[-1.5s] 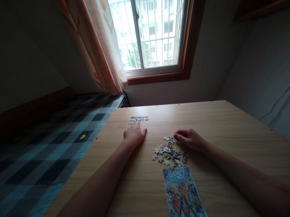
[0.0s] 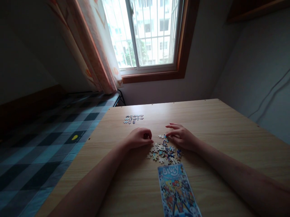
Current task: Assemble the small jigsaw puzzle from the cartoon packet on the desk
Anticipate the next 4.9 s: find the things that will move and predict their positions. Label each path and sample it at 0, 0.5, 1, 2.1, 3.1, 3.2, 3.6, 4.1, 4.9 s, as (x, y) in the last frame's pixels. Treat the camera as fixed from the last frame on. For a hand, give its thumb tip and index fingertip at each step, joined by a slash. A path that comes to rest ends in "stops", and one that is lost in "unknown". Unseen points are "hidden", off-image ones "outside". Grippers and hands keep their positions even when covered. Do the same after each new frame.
small blue-green jigsaw piece: hidden hidden hidden hidden hidden hidden (159, 135) (155, 129) (137, 123)
left hand: (153, 142)/(150, 140) (154, 149)/(150, 144) (153, 148)/(150, 143) (152, 145)/(153, 141) (153, 138)/(152, 139) (153, 138)/(153, 138) (161, 134)/(162, 136) (154, 130)/(154, 133) (137, 128)/(138, 129)
right hand: (170, 136)/(166, 137) (172, 148)/(171, 142) (173, 147)/(173, 145) (171, 146)/(171, 144) (169, 132)/(169, 135) stops

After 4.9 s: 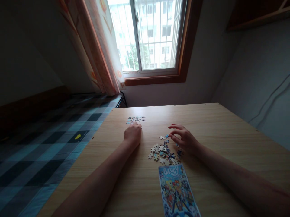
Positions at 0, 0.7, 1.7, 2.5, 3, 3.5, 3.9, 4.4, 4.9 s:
left hand: (139, 129)/(140, 130) (147, 132)/(142, 129) (148, 130)/(144, 127) (144, 129)/(139, 127) (144, 129)/(139, 125) (144, 129)/(140, 126) (151, 132)/(148, 130) (153, 148)/(148, 145) (152, 156)/(148, 151)
right hand: (171, 136)/(170, 138) (171, 136)/(170, 138) (170, 137)/(169, 139) (170, 136)/(169, 138) (170, 136)/(169, 138) (170, 136)/(170, 138) (170, 138)/(169, 140) (166, 150)/(161, 147) (168, 147)/(165, 147)

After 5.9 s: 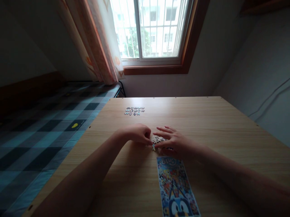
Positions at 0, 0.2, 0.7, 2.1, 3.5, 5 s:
left hand: (152, 145)/(146, 141) (153, 145)/(147, 142) (153, 146)/(147, 142) (154, 143)/(148, 141) (152, 138)/(145, 138) (151, 148)/(146, 140)
right hand: (162, 151)/(154, 148) (162, 152)/(156, 150) (161, 153)/(154, 150) (165, 148)/(162, 148) (173, 125)/(171, 125) (177, 123)/(174, 124)

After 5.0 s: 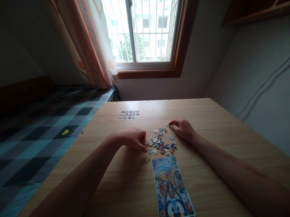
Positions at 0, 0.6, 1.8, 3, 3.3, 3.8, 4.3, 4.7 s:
small pale jigsaw piece: (167, 125) (167, 125) (148, 124) (136, 118) stops
left hand: (146, 152)/(142, 143) (146, 158)/(143, 145) (142, 138)/(139, 144) (143, 142)/(140, 145) stops
right hand: (172, 125)/(169, 126) (171, 125)/(168, 125) (154, 123)/(150, 123) (142, 118)/(139, 117) stops

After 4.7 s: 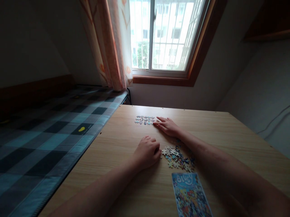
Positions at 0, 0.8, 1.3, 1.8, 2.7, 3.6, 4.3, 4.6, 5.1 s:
dark blue jigsaw piece: hidden hidden hidden hidden (190, 151) (193, 150) (193, 149) (197, 147) (199, 142)
left hand: (160, 151)/(157, 153) (160, 150)/(157, 153) (140, 133)/(135, 126) (138, 127)/(131, 120) (150, 134)/(144, 140) stops
right hand: (157, 125)/(153, 123) (158, 124)/(154, 121) (173, 115)/(170, 111) (194, 135)/(190, 127) (194, 150)/(189, 147) (197, 151)/(190, 145) (196, 151)/(193, 150) (200, 150)/(198, 149) (202, 142)/(198, 143)

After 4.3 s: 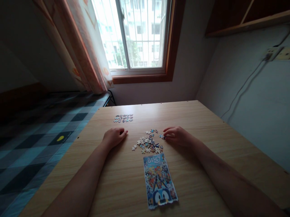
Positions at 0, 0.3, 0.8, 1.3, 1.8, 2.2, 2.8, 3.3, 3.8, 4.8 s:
dark blue jigsaw piece: (163, 137) (165, 135) (165, 130) (162, 131) (162, 130) (162, 130) (156, 134) (151, 137) (129, 130) (130, 127)
left hand: (127, 131)/(123, 137) (127, 131)/(123, 137) (127, 132)/(123, 137) (126, 133)/(123, 137) (127, 133)/(123, 137) (127, 134)/(124, 137) (147, 138)/(149, 137) (147, 137)/(147, 139) (124, 130)/(125, 130) (132, 133)/(130, 131)
right hand: (165, 138)/(164, 138) (167, 136)/(167, 136) (166, 130)/(166, 131) (164, 131)/(164, 132) (163, 131)/(163, 131) (163, 131)/(163, 132) (158, 135)/(157, 136) (156, 138)/(154, 136) (171, 126)/(168, 124) (171, 126)/(169, 124)

